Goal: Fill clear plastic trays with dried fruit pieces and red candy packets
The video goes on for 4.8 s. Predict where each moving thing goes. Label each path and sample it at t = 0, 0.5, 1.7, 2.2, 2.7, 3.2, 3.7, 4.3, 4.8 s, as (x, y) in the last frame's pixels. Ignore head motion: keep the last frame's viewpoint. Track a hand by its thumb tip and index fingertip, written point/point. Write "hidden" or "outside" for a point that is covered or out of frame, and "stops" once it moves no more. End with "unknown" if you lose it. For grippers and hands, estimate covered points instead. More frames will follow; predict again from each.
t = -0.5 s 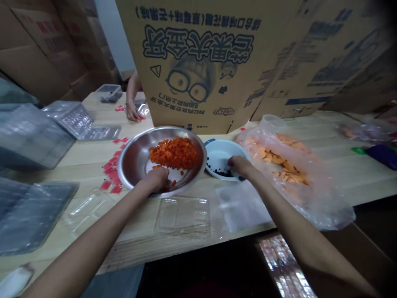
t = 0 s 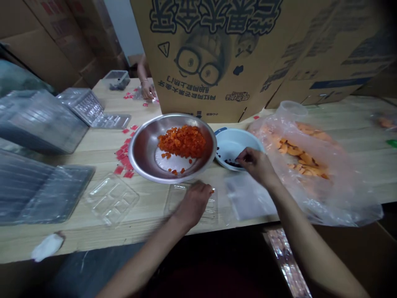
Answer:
pinch of diced orange dried fruit: hidden hidden (156, 149) (172, 167) (189, 186) (206, 205) (206, 208) stops
left hand: (210, 192)/(212, 196) (182, 167)/(183, 167) (154, 153)/(153, 152) (206, 199)/(208, 203) (198, 202)/(198, 202) (202, 209)/(205, 211) (148, 197)/(151, 196) (129, 180)/(133, 176) (183, 197)/(187, 198)
right hand: (237, 162)/(236, 163) (212, 190)/(208, 193) (167, 154)/(166, 155) (204, 206)/(204, 188) (209, 200)/(203, 200) (207, 187)/(205, 190) (210, 218)/(205, 220) (207, 221)/(200, 218) (208, 228)/(199, 225)

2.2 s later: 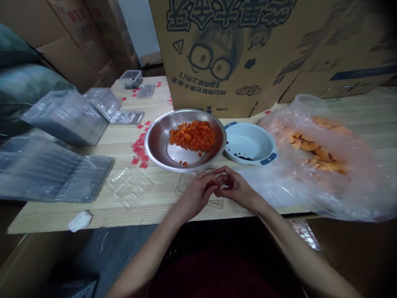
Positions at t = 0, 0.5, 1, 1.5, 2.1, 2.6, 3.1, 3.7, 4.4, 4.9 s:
pinch of diced orange dried fruit: (184, 158) (199, 175) (215, 194) (214, 198) stops
left hand: (216, 186)/(218, 190) (208, 190)/(208, 191) (212, 196)/(214, 198) (163, 182)/(165, 182) (145, 169)/(148, 166) (194, 186)/(197, 187) (146, 190)/(142, 180) (131, 161)/(135, 160) (197, 198)/(193, 196) (182, 197)/(182, 186)
right hand: (213, 191)/(213, 177) (218, 190)/(213, 189) (216, 178)/(214, 181) (219, 205)/(214, 207) (216, 208)/(209, 205) (217, 214)/(209, 211) (213, 217)/(207, 210) (201, 212)/(194, 206) (213, 212)/(206, 208) (308, 140)/(309, 146)

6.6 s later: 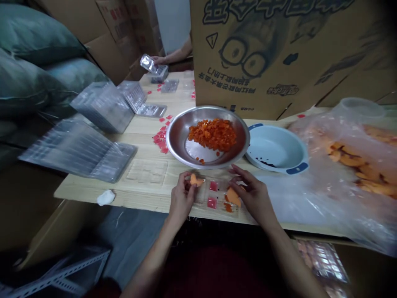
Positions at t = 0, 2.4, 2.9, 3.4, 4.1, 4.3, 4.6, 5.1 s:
clear plastic compartment tray: (213, 194) (210, 195) (206, 195) (209, 195) (213, 188) (217, 192) (218, 203) (206, 200)
clear plastic tray lid: hidden (115, 161) (135, 173) (205, 193) (212, 187) (217, 191) (221, 203) (208, 199)
red candy packet: (214, 185) (214, 187) (208, 187) (213, 186) (215, 180) (219, 184) (220, 194) (204, 190)
red candy packet: (212, 203) (210, 202) (204, 203) (209, 202) (210, 194) (215, 200) (224, 213) (213, 207)
orange crescent fruit slice: (196, 180) (195, 185) (188, 185) (195, 185) (200, 176) (204, 181) (206, 200) (192, 200)
orange crescent fruit slice: (233, 197) (193, 196) (185, 196) (192, 195) (197, 186) (202, 191) (210, 214) (200, 212)
pinch of diced orange dried fruit: (228, 205) hidden (220, 203) (223, 201) (226, 198) (231, 201) (239, 206) (225, 194)
left hand: (196, 184)/(193, 175) (128, 164)/(124, 163) (116, 184)/(122, 190) (188, 208)/(184, 194) (194, 178)/(195, 173) (199, 184)/(195, 182) (213, 208)/(208, 196) (201, 205)/(197, 195)
right hand: (230, 182)/(230, 168) (213, 208)/(209, 200) (205, 205)/(206, 183) (230, 199)/(231, 191) (235, 183)/(236, 176) (237, 185)/(238, 179) (245, 191)/(241, 183) (249, 202)/(251, 200)

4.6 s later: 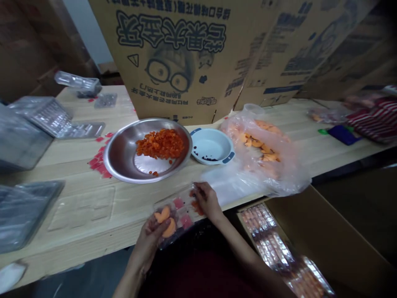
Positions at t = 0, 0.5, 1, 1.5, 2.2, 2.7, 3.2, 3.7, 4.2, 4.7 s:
clear plastic compartment tray: (178, 213) (165, 214) (154, 218) (156, 218) (165, 209) (161, 215) (163, 215) (179, 219) (183, 214) (196, 199)
clear plastic tray lid: (178, 212) (165, 213) (153, 217) (156, 217) (165, 208) (161, 214) (163, 214) (179, 218) (183, 213) (196, 199)
small clear plastic bag: (223, 184) (223, 184) (214, 185) (209, 187) (211, 188) (211, 189) (211, 190) (213, 191) (204, 192) (198, 197)
red candy packet: (179, 203) (161, 205) (151, 207) (153, 207) (162, 203) (157, 206) (159, 206) (176, 211) (183, 205) hidden
red candy packet: (185, 220) (173, 218) (163, 219) (166, 219) (175, 213) (171, 217) (174, 218) (188, 225) (191, 218) hidden
orange crescent fruit slice: (163, 215) (147, 222) (137, 226) (139, 227) (150, 222) (144, 227) (146, 227) (162, 230) (170, 218) (184, 208)
orange crescent fruit slice: (169, 228) (159, 232) (150, 235) (151, 235) (163, 228) (158, 233) (161, 235) (176, 239) (180, 230) (191, 218)
pinch of diced orange dried fruit: hidden (174, 190) (164, 191) (165, 190) (171, 188) (167, 191) (170, 190) (185, 194) hidden hidden
pinch of diced orange dried fruit: (197, 207) (182, 201) (173, 201) (174, 199) (181, 197) (177, 199) (180, 199) (194, 206) (202, 198) (209, 191)
left hand: (170, 220)/(166, 209) (157, 223)/(153, 214) (146, 228)/(144, 219) (148, 228)/(145, 219) (158, 222)/(155, 216) (153, 227)/(149, 221) (157, 227)/(152, 220) (172, 233)/(167, 225) (178, 222)/(176, 215) (188, 215)/(188, 208)
right hand: (197, 191)/(193, 185) (203, 200)/(205, 197) (206, 197)/(202, 197) (203, 198)/(205, 200) (204, 203)/(203, 202) (205, 197)/(205, 203) (203, 198)/(207, 202) (204, 194)/(206, 197) (195, 201)/(196, 206) (195, 211)/(193, 218)

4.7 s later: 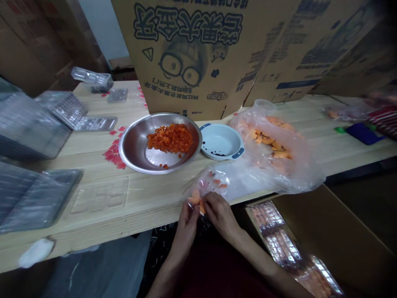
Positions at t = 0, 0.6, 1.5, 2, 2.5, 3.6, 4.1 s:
clear plastic compartment tray: (207, 190) (217, 192) hidden hidden hidden hidden hidden
clear plastic tray lid: (207, 190) (217, 192) hidden hidden hidden hidden hidden
orange crescent fruit slice: (195, 198) (210, 194) hidden hidden hidden hidden hidden
pile of red candy packets: (114, 153) (114, 153) (114, 153) (114, 153) (115, 154) (118, 135) (126, 127)
pinch of diced orange dried fruit: (220, 183) (228, 180) hidden hidden hidden hidden hidden
left hand: (199, 204)/(198, 198) (213, 213)/(208, 208) (151, 203)/(149, 196) (146, 179)/(144, 170) (116, 173)/(116, 165) (126, 162)/(108, 147) (136, 141)/(126, 133)
right hand: (205, 202)/(204, 208) (212, 222)/(208, 190) unknown

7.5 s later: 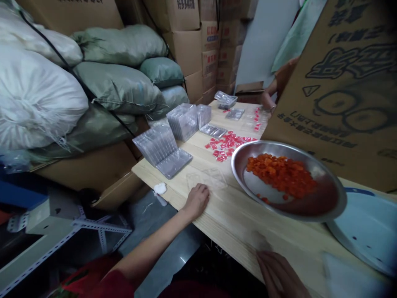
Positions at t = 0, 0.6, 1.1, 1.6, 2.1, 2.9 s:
clear plastic compartment tray: (207, 182) (222, 214) (255, 224) (265, 223) stops
pinch of diced orange dried fruit: hidden hidden hidden hidden (278, 189) (291, 222)
left hand: (208, 196)/(211, 195) (208, 225)/(210, 223) (250, 192)/(254, 186) (270, 180)/(270, 183) (274, 193)/(273, 191) (269, 184)/(273, 184)
right hand: (265, 269)/(257, 258) (230, 230)/(223, 220) (264, 248)/(256, 232) outside/(395, 213) unknown

